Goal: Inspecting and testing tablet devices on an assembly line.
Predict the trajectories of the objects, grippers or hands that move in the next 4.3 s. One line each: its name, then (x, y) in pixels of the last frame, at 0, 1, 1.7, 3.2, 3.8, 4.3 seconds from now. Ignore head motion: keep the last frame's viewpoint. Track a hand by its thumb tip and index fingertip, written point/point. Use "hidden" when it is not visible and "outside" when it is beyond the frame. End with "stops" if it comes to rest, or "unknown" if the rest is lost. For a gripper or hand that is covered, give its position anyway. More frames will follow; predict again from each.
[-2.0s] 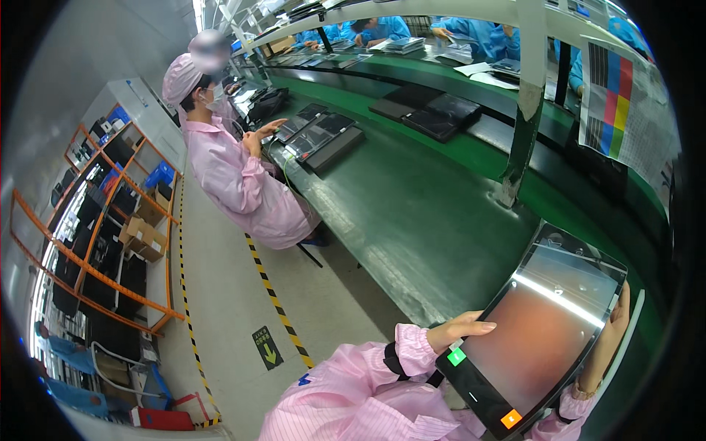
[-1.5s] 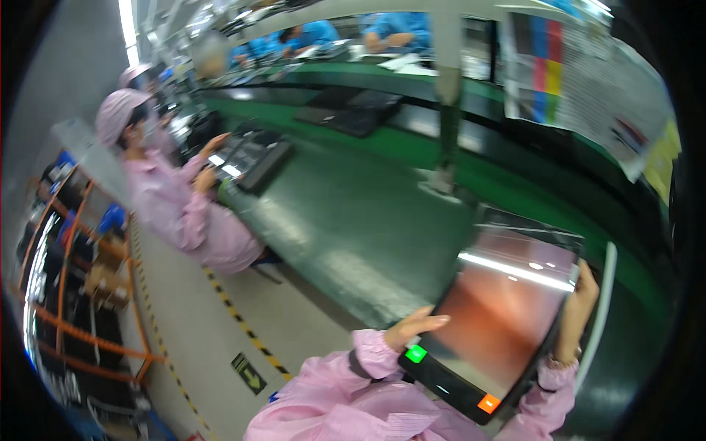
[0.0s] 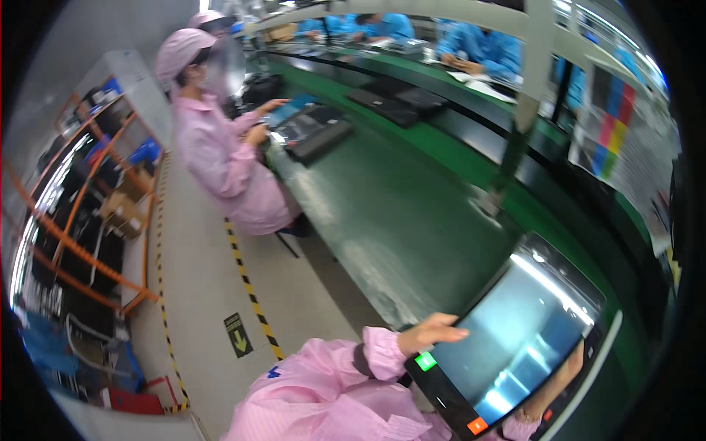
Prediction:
black tablet: (513, 336) (518, 321) (570, 285) (596, 209) stops
left hand: (459, 335)/(469, 334) (465, 337)/(472, 337) (497, 345)/(508, 272) (539, 250)/(542, 187) stops
right hand: (569, 338)/(562, 324) (576, 342)/(563, 322) (620, 311)/(612, 291) (644, 227)/(632, 217) (645, 226)/(634, 214) (645, 226)/(635, 212)

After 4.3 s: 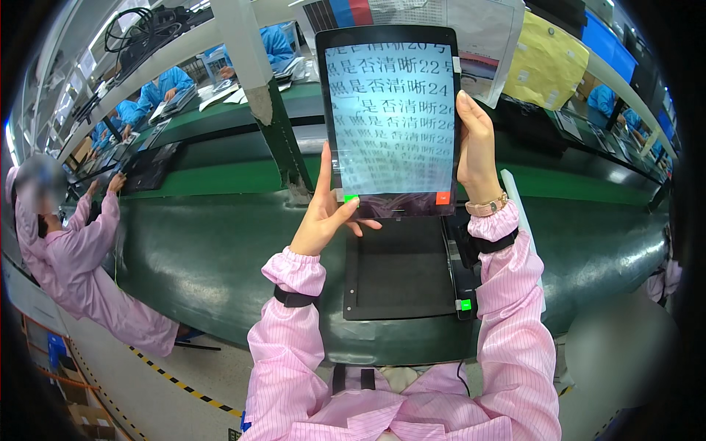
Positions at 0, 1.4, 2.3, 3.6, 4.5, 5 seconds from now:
black tablet: (392, 121) (429, 222) (398, 194) stops
left hand: (361, 203)/(323, 144) (378, 249)/(337, 201) (356, 309)/(312, 253) (356, 310)/(312, 256) unknown
right hand: (463, 95)/(441, 92) (505, 205)/(484, 198) (514, 186)/(485, 169) stops

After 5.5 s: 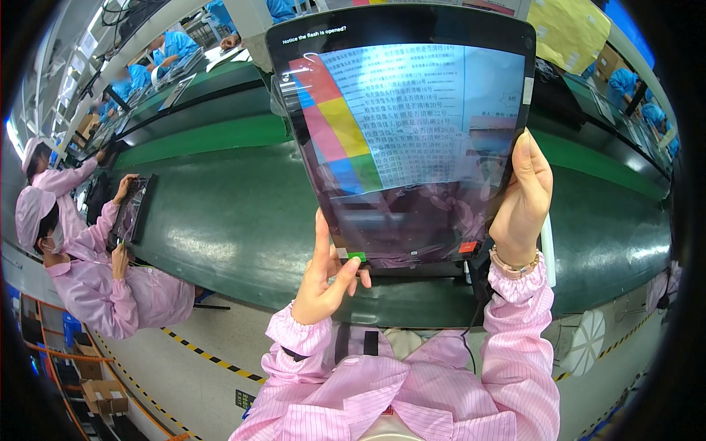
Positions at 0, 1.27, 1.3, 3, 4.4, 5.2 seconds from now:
black tablet: (405, 140) (424, 268) (428, 271) (402, 214) hidden hidden
black tablet: hidden hidden hidden (491, 213) (409, 224) (405, 227)
left hand: (355, 266)/(317, 208) (358, 268)/(378, 262) (361, 270)/(381, 265) (371, 188)/(358, 179) (360, 249)/(364, 230) (346, 258)/(350, 235)
right hand: (528, 144)/(498, 123) (537, 213)/(524, 189) (528, 214)/(515, 192) (533, 238)/(534, 229) (483, 188)/(486, 156) (481, 187)/(468, 179)

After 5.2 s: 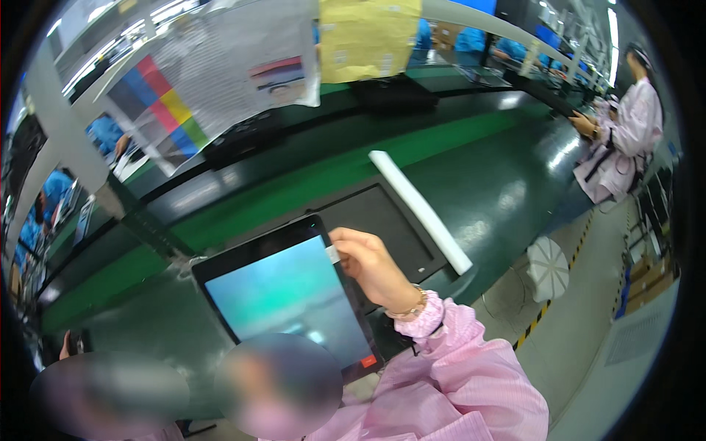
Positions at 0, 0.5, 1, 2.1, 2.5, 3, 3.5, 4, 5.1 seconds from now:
black tablet: (287, 309) (236, 296) (215, 227) (210, 178) (216, 191) (262, 263) (279, 251) (219, 239) (212, 242)
left hand: (256, 354)/(252, 331) (225, 333)/(217, 309) (211, 291)/(197, 260) (219, 253)/(219, 239) (210, 258)/(206, 241) (214, 261)/(200, 247) (242, 301)/(200, 266) (258, 332)/(188, 293) (254, 334)/(185, 295)
right hand: (336, 242)/(321, 241) (310, 228)/(288, 230) (290, 147)/(283, 158) unknown

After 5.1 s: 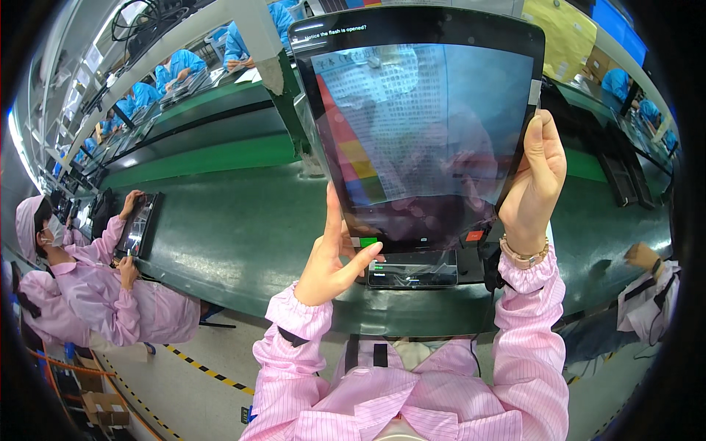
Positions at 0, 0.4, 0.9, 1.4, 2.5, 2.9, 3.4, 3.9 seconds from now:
black tablet: (413, 270) (413, 270) (413, 270) (413, 270) (413, 270) (413, 270) (413, 270) (397, 137)
black tablet: (417, 132) (418, 132) (417, 134) (418, 131) (482, 237) (501, 223) (508, 219) (471, 148)
black foam tray: (467, 265) (467, 265) (467, 265) (467, 265) (467, 265) (467, 265) (497, 208) (436, 137)
right hand: (537, 121)/(525, 117) (536, 119)/(525, 119) (534, 125)/(522, 121) (533, 121)/(523, 120) (583, 178)/(565, 160) (565, 265)/(553, 265) (482, 282)/(465, 280) (447, 183)/(430, 186)

